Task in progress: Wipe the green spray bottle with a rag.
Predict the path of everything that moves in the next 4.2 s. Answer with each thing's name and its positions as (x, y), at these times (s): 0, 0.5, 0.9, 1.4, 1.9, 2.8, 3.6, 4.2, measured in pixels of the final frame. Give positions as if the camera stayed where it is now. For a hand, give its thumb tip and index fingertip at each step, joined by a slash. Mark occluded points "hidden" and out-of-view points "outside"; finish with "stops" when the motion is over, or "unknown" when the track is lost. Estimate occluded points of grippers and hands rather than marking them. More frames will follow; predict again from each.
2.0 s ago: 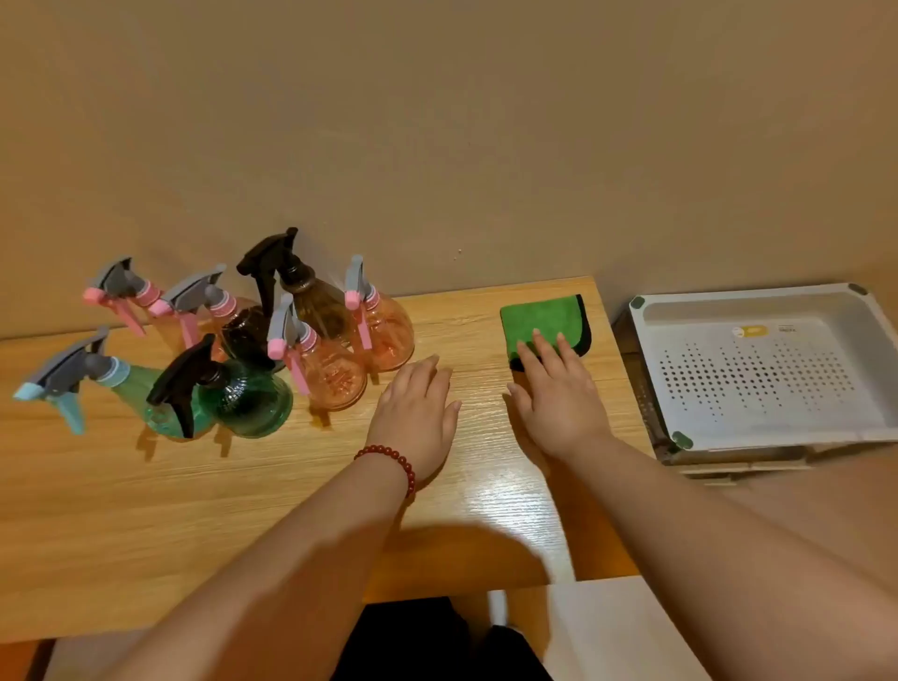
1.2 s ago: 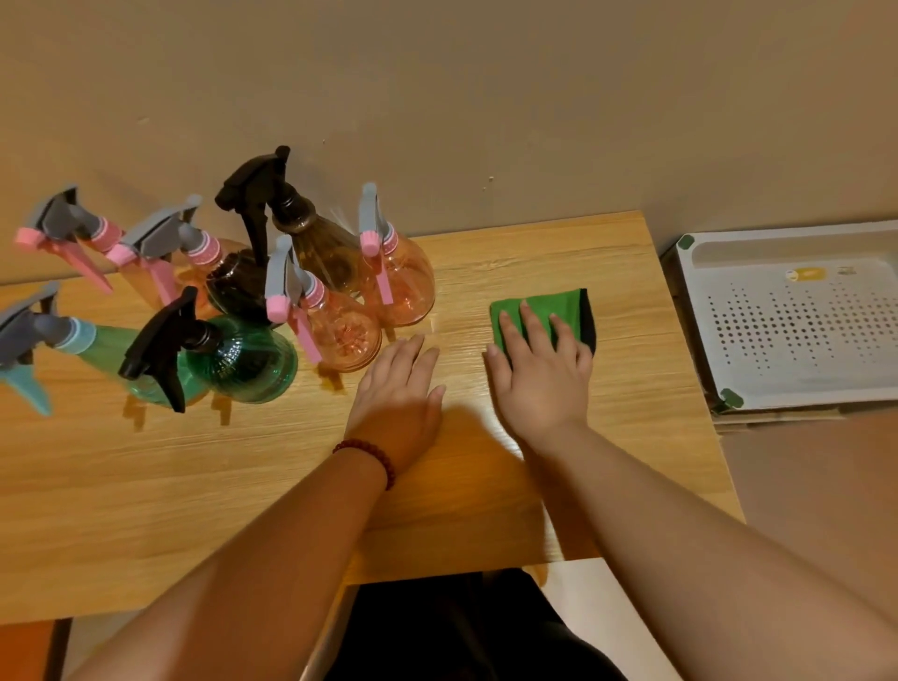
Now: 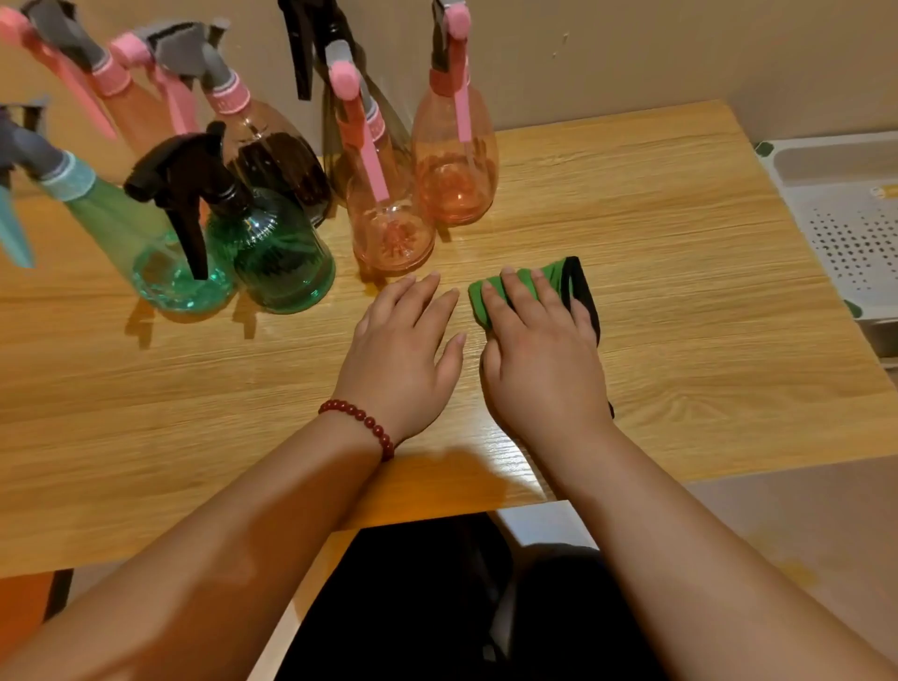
green rag with black trim: (536, 302) (530, 316) (526, 343) (461, 398) (461, 391) (400, 383) (388, 380) (401, 372)
left hand: (459, 333)/(450, 293) (454, 338)/(452, 291) (441, 352)/(446, 316) (373, 376)/(367, 329) (410, 343)/(410, 350) (377, 391)/(374, 329) (356, 364)/(349, 345) (279, 331)/(381, 350)
right hand: (495, 337)/(492, 289) (487, 337)/(480, 280) (471, 359)/(473, 306) (446, 362)/(480, 293) (458, 331)/(484, 336) (415, 387)/(428, 321) (402, 357)/(418, 342) (344, 377)/(408, 292)

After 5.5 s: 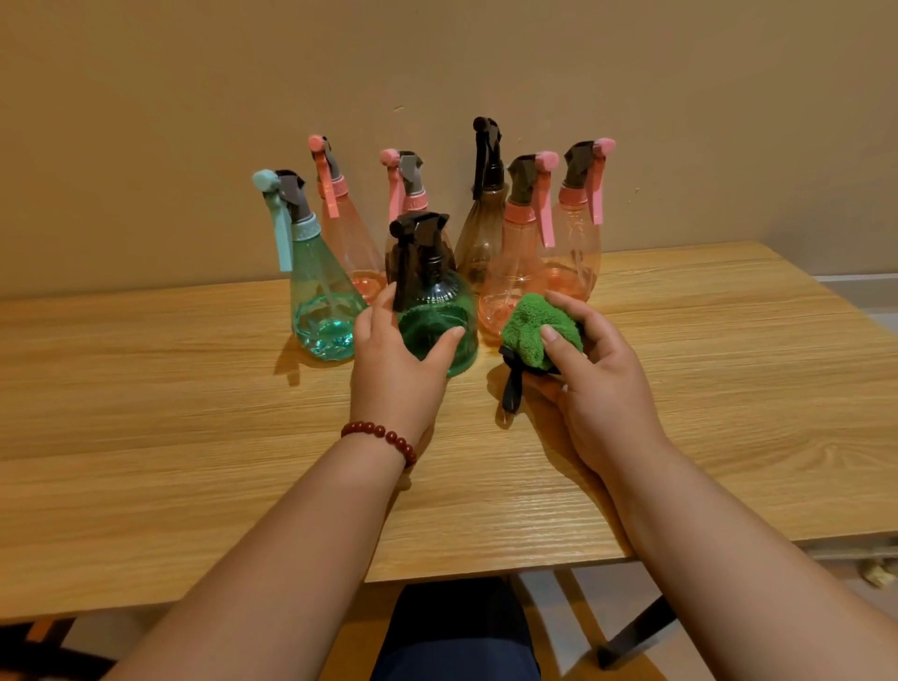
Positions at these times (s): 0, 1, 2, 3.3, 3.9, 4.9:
green rag with black trim: (537, 337) (498, 307) (489, 307) (492, 301) (496, 313) (515, 316)
dark green spray bottle with black trigger: (432, 309) (444, 317) (443, 314) (444, 313) (438, 293) (455, 283)
left hand: (456, 324)/(395, 279) (444, 300)/(445, 289) (441, 286)/(444, 286) (447, 298)/(449, 284) (460, 308)/(421, 256) (460, 302)/(435, 267)
right hand: (542, 330)/(541, 294) (492, 324)/(495, 294) (480, 335)/(492, 293) (489, 321)/(495, 285) (495, 330)/(508, 290) (510, 337)/(521, 304)

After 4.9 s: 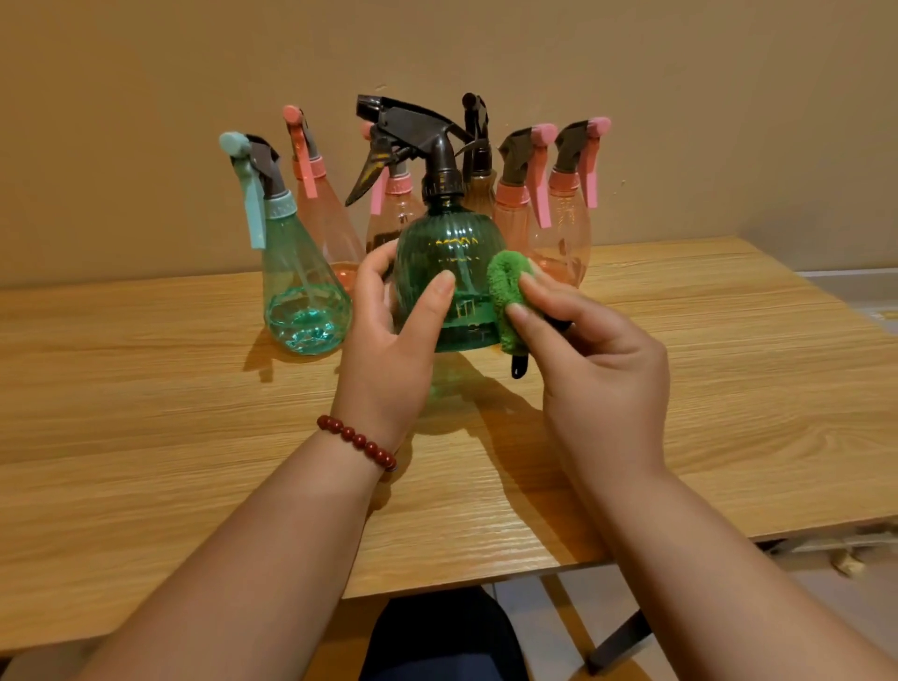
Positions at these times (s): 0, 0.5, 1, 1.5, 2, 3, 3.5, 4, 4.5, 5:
green rag with black trim: (516, 293) (497, 254) (518, 269) (519, 249) (500, 250) (522, 271) (492, 282) (494, 302) (485, 271) (507, 265)
dark green spray bottle with black trigger: (449, 260) (443, 274) (451, 284) (458, 283) (455, 284) (455, 281) (436, 277) (433, 278) (433, 278) (447, 277)
left hand: (455, 280)/(425, 246) (449, 275)/(409, 228) (467, 289)/(419, 223) (487, 303)/(435, 223) (475, 302)/(426, 223) (465, 290)/(425, 222) (445, 283)/(410, 217) stops
right hand: (510, 317)/(523, 280) (497, 273)/(505, 232) (519, 282)/(528, 248) (521, 259)/(528, 225) (511, 265)/(505, 229) (522, 282)/(528, 249) (500, 310)/(503, 269) (492, 331)/(499, 290) (486, 299)/(489, 261) (508, 273)/(512, 243)

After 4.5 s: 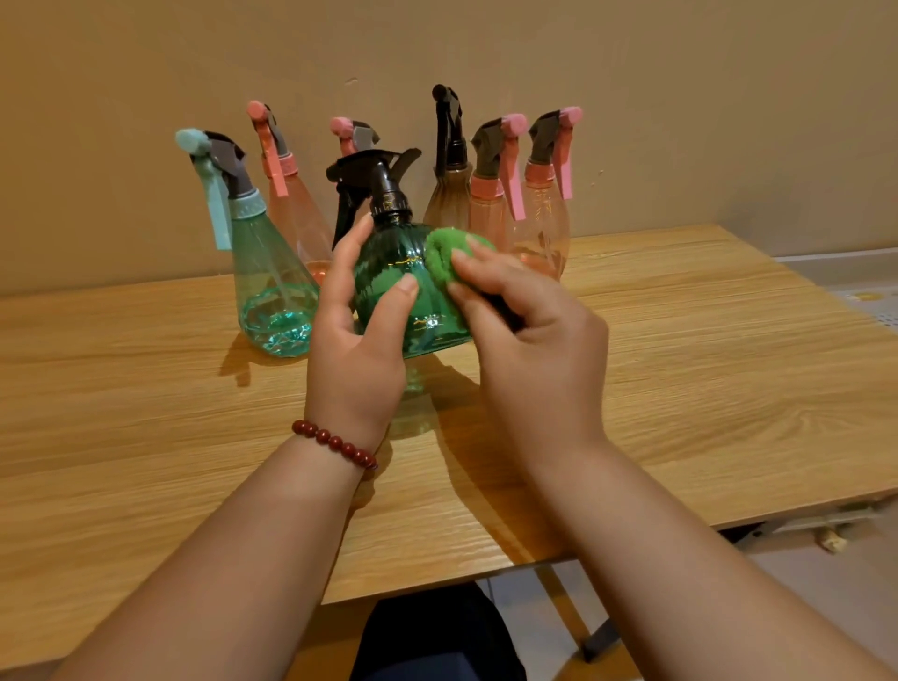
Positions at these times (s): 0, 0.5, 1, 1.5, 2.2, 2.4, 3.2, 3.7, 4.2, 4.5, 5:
green rag with black trim: (457, 264) (480, 257) (495, 264) (470, 282) (475, 248) (468, 251) (464, 291) (471, 258) (477, 252) (465, 299) (481, 248)
dark green spray bottle with black trigger: (406, 272) (420, 272) (427, 269) (411, 275) (419, 274) (415, 273) (405, 270) (410, 266) (420, 262) (397, 259) (420, 267)
left hand: (410, 276)/(381, 215) (414, 277)/(386, 211) (417, 267)/(389, 222) (418, 275)/(382, 227) (426, 276)/(392, 218) (421, 274)/(387, 217) (407, 268)/(377, 215) (399, 264)/(376, 217) (424, 272)/(383, 203) (393, 262)/(369, 207) (417, 273)/(392, 210)
right hand: (459, 292)/(461, 254) (481, 266)/(484, 234) (498, 267)/(505, 238) (467, 309)/(470, 270) (482, 254)/(478, 225) (476, 264)/(475, 229) (462, 319)/(462, 278) (475, 278)/(474, 248) (476, 276)/(477, 245) (464, 330)/(457, 300) (480, 260)/(476, 224)

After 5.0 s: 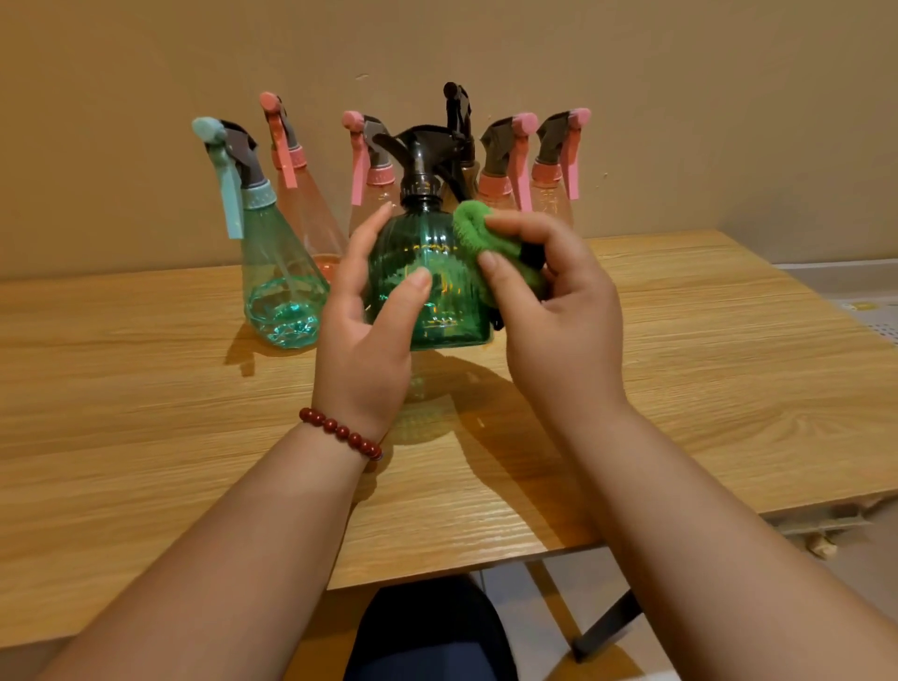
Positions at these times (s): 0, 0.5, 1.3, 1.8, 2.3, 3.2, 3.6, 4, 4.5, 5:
green rag with black trim: (490, 244) (489, 221) (491, 254) (504, 222) (464, 236) (500, 254) (482, 246) (467, 270) (504, 266) (460, 278)
dark green spray bottle with black trigger: (428, 261) (439, 270) (424, 258) (447, 264) (432, 282) (431, 271) (431, 270) (402, 261) (421, 263) (412, 268)
left hand: (425, 267)/(401, 205) (436, 282)/(416, 213) (415, 267)/(395, 204) (452, 273)/(408, 200) (442, 271)/(403, 203) (438, 269)/(412, 230) (454, 279)/(398, 222) (416, 242)/(377, 220) (422, 252)/(387, 221) (423, 260)/(404, 220)
right hand: (488, 257)/(485, 220) (496, 230)/(481, 184) (496, 268)/(488, 224) (509, 241)/(501, 197) (487, 264)/(469, 223) (502, 265)/(496, 215) (488, 273)/(483, 220) (477, 297)/(469, 246) (497, 278)/(494, 227) (468, 316)/(465, 262)

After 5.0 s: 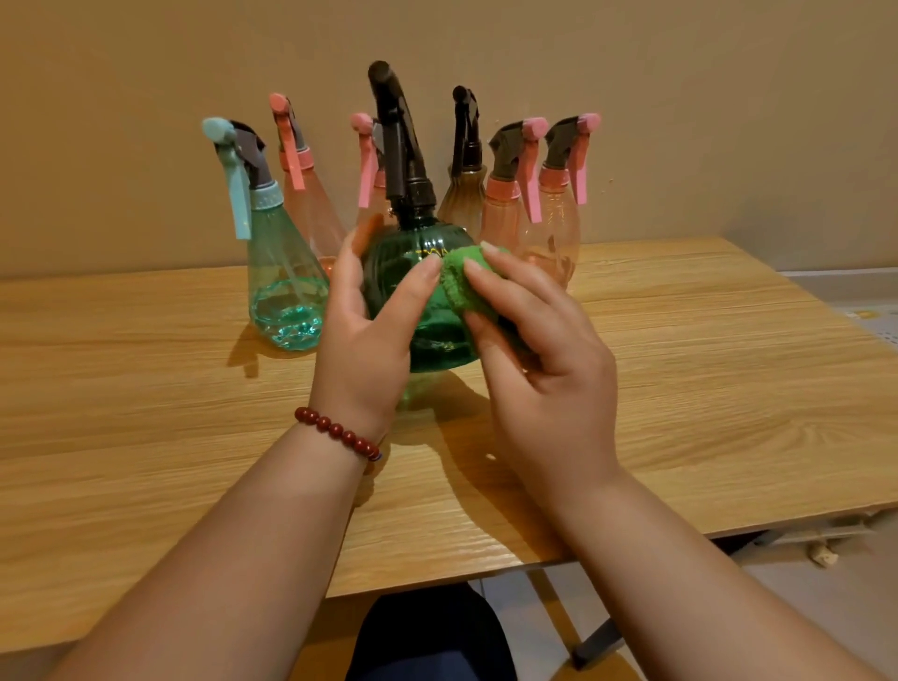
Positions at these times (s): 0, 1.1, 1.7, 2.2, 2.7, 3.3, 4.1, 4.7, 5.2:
green rag with black trim: (471, 282) (514, 290) (484, 200) (486, 206) (480, 187) (531, 263) (539, 288) (525, 223) (518, 249)
dark green spray bottle with black trigger: (422, 271) (434, 278) (454, 299) (455, 301) (453, 300) (448, 282) (455, 281) (449, 293) (455, 292)
left hand: (434, 263)/(414, 224) (453, 280)/(441, 253) (466, 296)/(460, 258) (470, 302)/(464, 270) (472, 302)/(462, 255) (448, 281)/(441, 260) (455, 274)/(429, 245) (443, 268)/(442, 259) (461, 276)/(461, 254)
right hand: (478, 320)/(477, 266) (510, 307)/(524, 241) (498, 221)/(482, 186) (501, 226)/(484, 188) (495, 207)/(477, 170) (512, 275)/(515, 231) (524, 310)/(545, 245) (516, 247)/(523, 190) (507, 278)/(518, 213)

